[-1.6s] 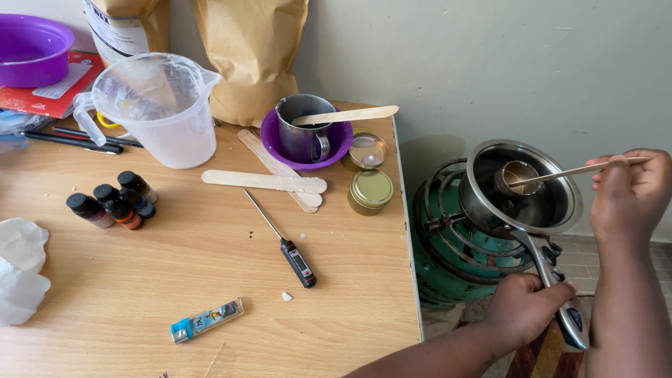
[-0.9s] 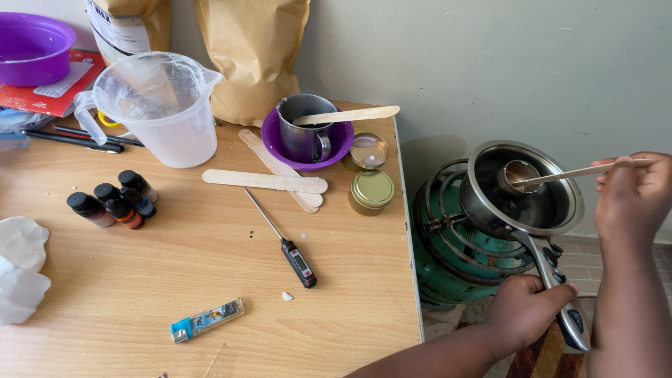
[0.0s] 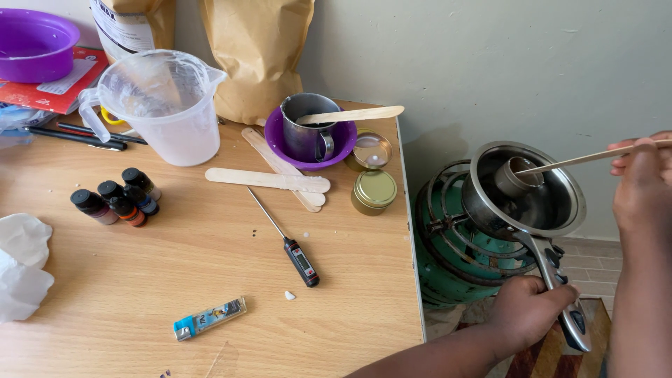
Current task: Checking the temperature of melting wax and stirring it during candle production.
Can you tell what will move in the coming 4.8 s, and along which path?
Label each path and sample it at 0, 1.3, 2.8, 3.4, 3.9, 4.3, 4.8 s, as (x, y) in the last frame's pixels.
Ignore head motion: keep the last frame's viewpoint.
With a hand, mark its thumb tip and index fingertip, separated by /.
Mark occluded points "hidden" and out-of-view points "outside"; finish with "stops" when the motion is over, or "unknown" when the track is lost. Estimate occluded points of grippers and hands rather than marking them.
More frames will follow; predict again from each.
flat wooden stirring stick: (596, 156) (580, 160) (589, 171) (597, 178) (598, 185) (596, 181) (586, 178)
small open metal tin: (520, 176) (519, 186) (520, 176) (528, 185) (526, 189) (523, 188) (517, 184)
right hand: (646, 144)/(635, 146) (614, 146)/(617, 146) (625, 167)/(624, 164) (643, 175)/(634, 171) (641, 180)/(630, 182) (637, 178)/(633, 175) (624, 173)/(623, 171)

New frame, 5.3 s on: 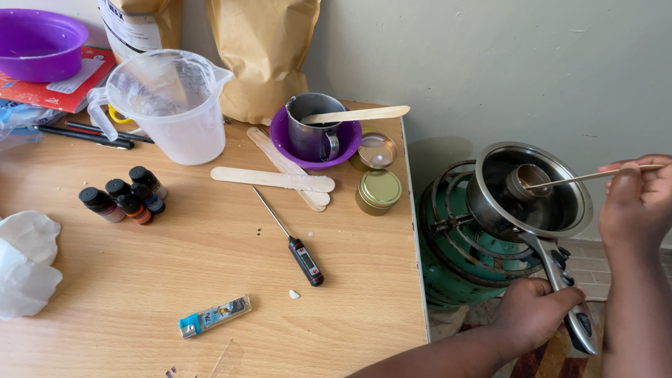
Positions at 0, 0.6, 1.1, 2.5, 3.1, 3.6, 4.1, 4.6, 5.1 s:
flat wooden stirring stick: (594, 175) (604, 188) (581, 176) (603, 178) (597, 175) (589, 177) (584, 174) (592, 174) (600, 176)
small open metal tin: (529, 183) (538, 199) (520, 185) (537, 192) (538, 196) (531, 192) (520, 181) (529, 184) (535, 184)
right hand: (630, 170)/(629, 169) (643, 182)/(634, 182) (619, 167)/(623, 165) (640, 170)/(631, 170) (633, 165)/(631, 165) (624, 167)/(627, 167) (619, 168)/(624, 166) (631, 170)/(630, 167) (640, 171)/(627, 174)

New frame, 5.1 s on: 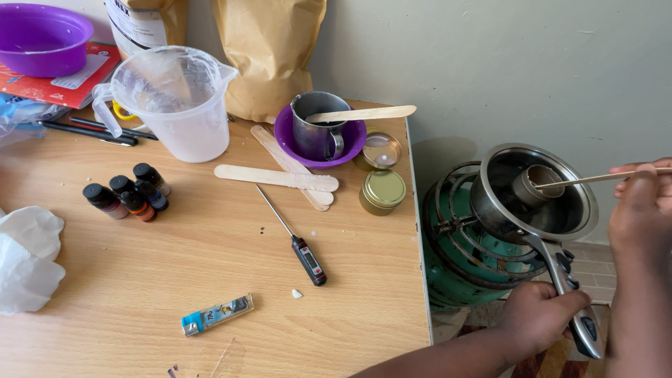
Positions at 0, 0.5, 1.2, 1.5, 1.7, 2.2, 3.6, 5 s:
flat wooden stirring stick: (605, 177) (598, 178) (609, 177) (609, 180) (610, 182) (595, 173) (593, 179) (598, 194)
small open metal tin: (539, 185) (533, 185) (541, 186) (541, 187) (538, 188) (525, 179) (525, 183) (530, 196)
right hand: (646, 172)/(633, 175) (637, 171)/(637, 168) (651, 175)/(641, 172) (652, 175)/(638, 177) (652, 176)/(635, 181) (644, 171)/(633, 169) (630, 176)/(632, 169) (641, 193)/(628, 197)

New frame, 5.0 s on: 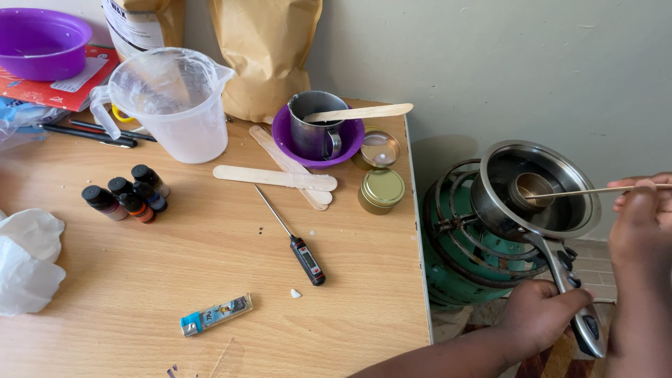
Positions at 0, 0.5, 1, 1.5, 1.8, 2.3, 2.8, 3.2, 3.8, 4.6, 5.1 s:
small open metal tin: (531, 193) (535, 185) (542, 196) (525, 184) (534, 182) (534, 187) (529, 182) (529, 183) (528, 183) (546, 194) (527, 190)
right hand: (644, 189)/(631, 193) (649, 184)/(638, 182) (650, 197)/(635, 201) (639, 179)/(631, 179) (645, 179)/(638, 177) (645, 184)/(637, 183) (637, 178)/(638, 173) (640, 178)/(635, 176) (637, 178)/(632, 176) (655, 194)/(637, 199) (643, 184)/(635, 186)

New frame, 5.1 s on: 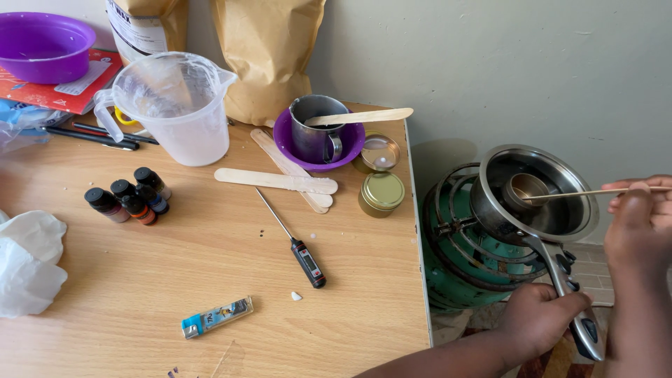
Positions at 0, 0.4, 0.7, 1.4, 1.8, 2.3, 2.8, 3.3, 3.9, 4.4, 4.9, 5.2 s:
flat wooden stirring stick: (597, 192) (592, 180) (602, 186) (586, 182) (600, 180) (610, 202) (593, 187) (604, 182) (603, 204) (586, 179) (605, 183) (612, 196)
small open metal tin: (525, 193) (523, 181) (535, 189) (517, 183) (532, 178) (544, 199) (524, 189) (535, 185) (538, 203) (515, 182) (537, 185) (545, 200)
right hand: (640, 188)/(632, 190) (630, 176)/(624, 175) (644, 183)/(635, 183) (625, 178)/(615, 182) (638, 181)/(631, 179) (649, 206)/(630, 211) (636, 182)/(627, 185) (644, 178)/(631, 187) (644, 210)/(619, 208) (629, 175)/(623, 174) (649, 181)/(623, 189) (667, 193)/(628, 196)

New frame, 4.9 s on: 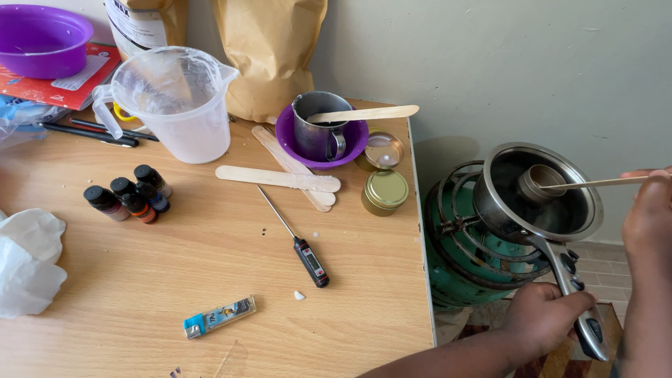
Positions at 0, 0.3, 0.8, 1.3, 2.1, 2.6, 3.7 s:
flat wooden stirring stick: (611, 182) (618, 195) (592, 189) (603, 175) (637, 213) (399, 266) (361, 243)
small open metal tin: (542, 184) (549, 198) (521, 192) (528, 177) (535, 198) stops
left hand: (593, 294)/(584, 317) (591, 294)/(583, 318) (593, 295)/(585, 319) (594, 296)/(589, 317) (518, 248)/(543, 278) (406, 280)/(415, 290) (367, 265)/(363, 292)
right hand: (656, 180)/(630, 188) outside/(634, 195) (635, 186)/(629, 189) (638, 171)/(636, 169) outside outside/(516, 360) (467, 261)/(479, 265)

